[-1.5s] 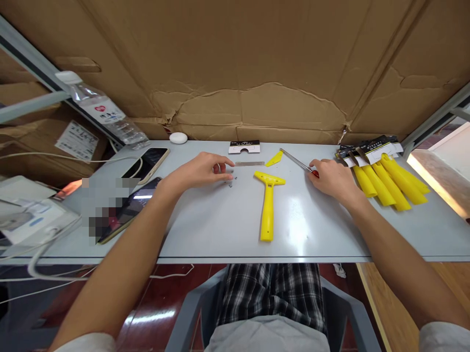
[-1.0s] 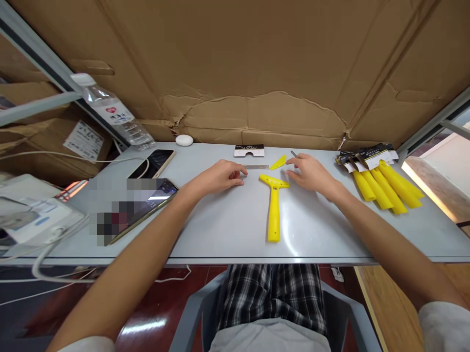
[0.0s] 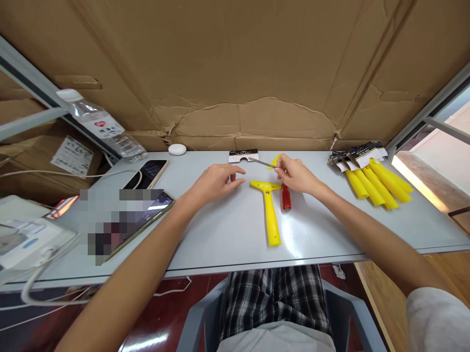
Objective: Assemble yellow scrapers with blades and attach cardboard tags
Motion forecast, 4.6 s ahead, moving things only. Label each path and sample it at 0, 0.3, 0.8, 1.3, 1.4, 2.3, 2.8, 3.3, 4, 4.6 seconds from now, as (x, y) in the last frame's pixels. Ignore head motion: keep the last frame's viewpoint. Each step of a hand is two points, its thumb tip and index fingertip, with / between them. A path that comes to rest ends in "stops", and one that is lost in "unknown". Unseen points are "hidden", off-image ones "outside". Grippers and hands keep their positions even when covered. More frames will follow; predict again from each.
yellow scraper handle: (269, 211) (269, 211) (276, 209) (275, 209) (275, 209) (275, 209) (275, 209) (283, 207) stops
metal scraper blade: (261, 162) (275, 167) (290, 167) (265, 174) (267, 177) (271, 181) stops
left hand: (243, 180)/(244, 175) (253, 189)/(255, 183) (269, 206)/(276, 196) (249, 177)/(254, 163) (251, 178)/(257, 166) (260, 184)/(264, 179) (258, 183)/(263, 181) (258, 184)/(263, 184) stops
right hand: (277, 170)/(277, 171) (288, 178)/(289, 180) (303, 171)/(306, 172) (275, 177)/(280, 181) (277, 177)/(281, 178) (281, 182)/(278, 182) (282, 185)/(275, 184) (286, 183)/(279, 184) (293, 173)/(285, 172) (282, 164)/(274, 164)

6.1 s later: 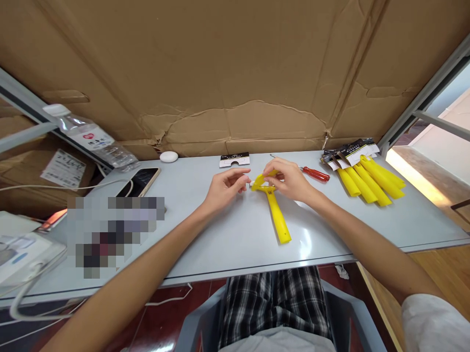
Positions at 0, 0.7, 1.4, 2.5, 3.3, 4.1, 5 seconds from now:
left hand: (251, 177)/(251, 174) (258, 178)/(255, 174) (252, 178)/(251, 178) (259, 189)/(263, 188) (256, 187)/(262, 190) (259, 216)/(255, 199) (255, 216)/(253, 199)
right hand: (266, 178)/(264, 179) (272, 184)/(271, 181) (276, 182)/(277, 181) (273, 188)/(272, 188) (276, 189)/(272, 190) (288, 209)/(289, 190) (289, 208)/(291, 192)

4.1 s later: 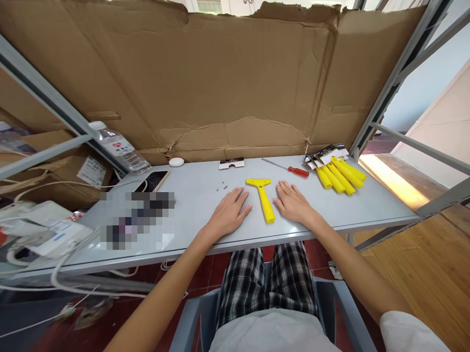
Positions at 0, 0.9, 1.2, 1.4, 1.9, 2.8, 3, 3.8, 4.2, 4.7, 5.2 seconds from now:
left hand: (250, 206)/(248, 194) (247, 206)/(245, 194) (248, 207)/(245, 194) (248, 206)/(245, 194) (240, 194)/(242, 191) (227, 185)/(231, 183) (226, 185)/(228, 184) (228, 188)/(232, 183) (250, 181)/(253, 177) (246, 183)/(248, 177) (245, 184)/(248, 181)
right hand: (274, 199)/(276, 186) (275, 199)/(277, 187) (275, 199)/(277, 188) (275, 200)/(277, 188) (277, 192)/(279, 194) (279, 173)/(274, 173) (280, 173)/(274, 173) (273, 177)/(268, 177) (272, 177)/(266, 178) (270, 179)/(260, 181) (270, 182)/(257, 184)

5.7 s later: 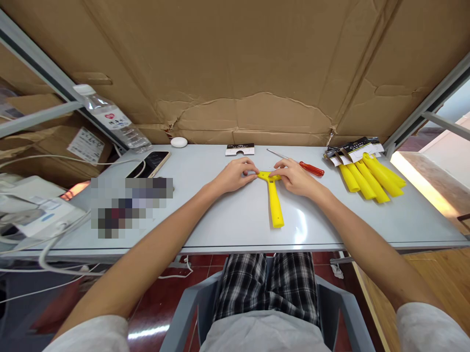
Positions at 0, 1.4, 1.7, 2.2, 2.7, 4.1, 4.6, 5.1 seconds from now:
yellow scraper handle: (274, 198) (275, 198) (275, 198) (275, 198) (272, 196) (269, 192) stops
left hand: (258, 175)/(259, 175) (257, 176)/(260, 175) (257, 176)/(259, 176) (256, 175)/(258, 176) (253, 173)/(256, 174) (222, 178)/(226, 178) (238, 173)/(240, 168) (241, 174)/(241, 173)

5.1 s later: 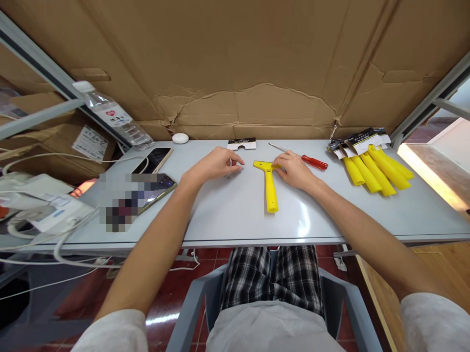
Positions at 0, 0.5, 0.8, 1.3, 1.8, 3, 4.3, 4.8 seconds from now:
yellow scraper handle: (269, 186) (270, 187) (270, 187) (266, 186) (268, 176) (270, 175) (222, 163) (197, 152)
metal scraper blade: hidden hidden hidden hidden hidden hidden (232, 130) (191, 111)
small yellow clamp plate: (264, 165) (269, 164) (269, 165) (270, 165) (275, 166) (274, 168) (232, 138) (195, 120)
left hand: (243, 168)/(243, 168) (230, 173)/(230, 172) (263, 174)/(260, 168) (273, 181)/(266, 171) (273, 184)/(267, 172) (271, 178)/(269, 164) (231, 163)/(226, 156) (205, 146)/(200, 144)
right hand: (277, 167)/(271, 169) (287, 164)/(281, 160) (287, 164)/(282, 162) (287, 163)/(282, 162) (289, 163)/(280, 164) (291, 171)/(277, 172) (282, 166)/(272, 169) (226, 170)/(223, 171)

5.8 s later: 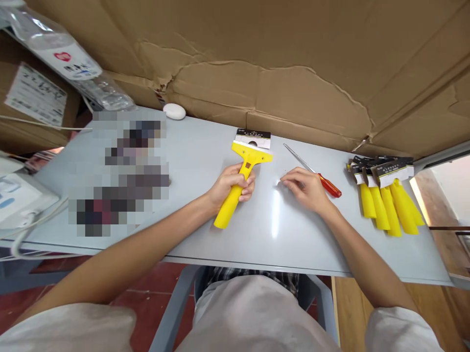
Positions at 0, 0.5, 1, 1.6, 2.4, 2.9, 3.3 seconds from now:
yellow scraper handle: (238, 187) (254, 202) (255, 204) (252, 200) (252, 199) (253, 202) (253, 203)
metal scraper blade: (253, 147) (272, 168) (273, 170) (272, 168) (271, 166) (272, 169) (272, 170)
small yellow clamp plate: (252, 154) (270, 174) (270, 176) (269, 173) (268, 173) (270, 175) (269, 177)
small metal screw: (279, 182) (282, 183) (281, 183) (287, 174) (280, 193) (283, 182) (281, 183)
left hand: (250, 187)/(246, 181) (267, 207)/(262, 198) (268, 208)/(263, 200) (263, 206)/(259, 198) (262, 204)/(258, 197) (264, 209)/(261, 201) (265, 210)/(262, 203)
right hand: (285, 181)/(280, 183) (282, 183)/(284, 176) (282, 184)/(284, 173) (286, 176)/(283, 173) (288, 195)/(279, 199) (286, 184)/(283, 184) (283, 185)/(281, 185)

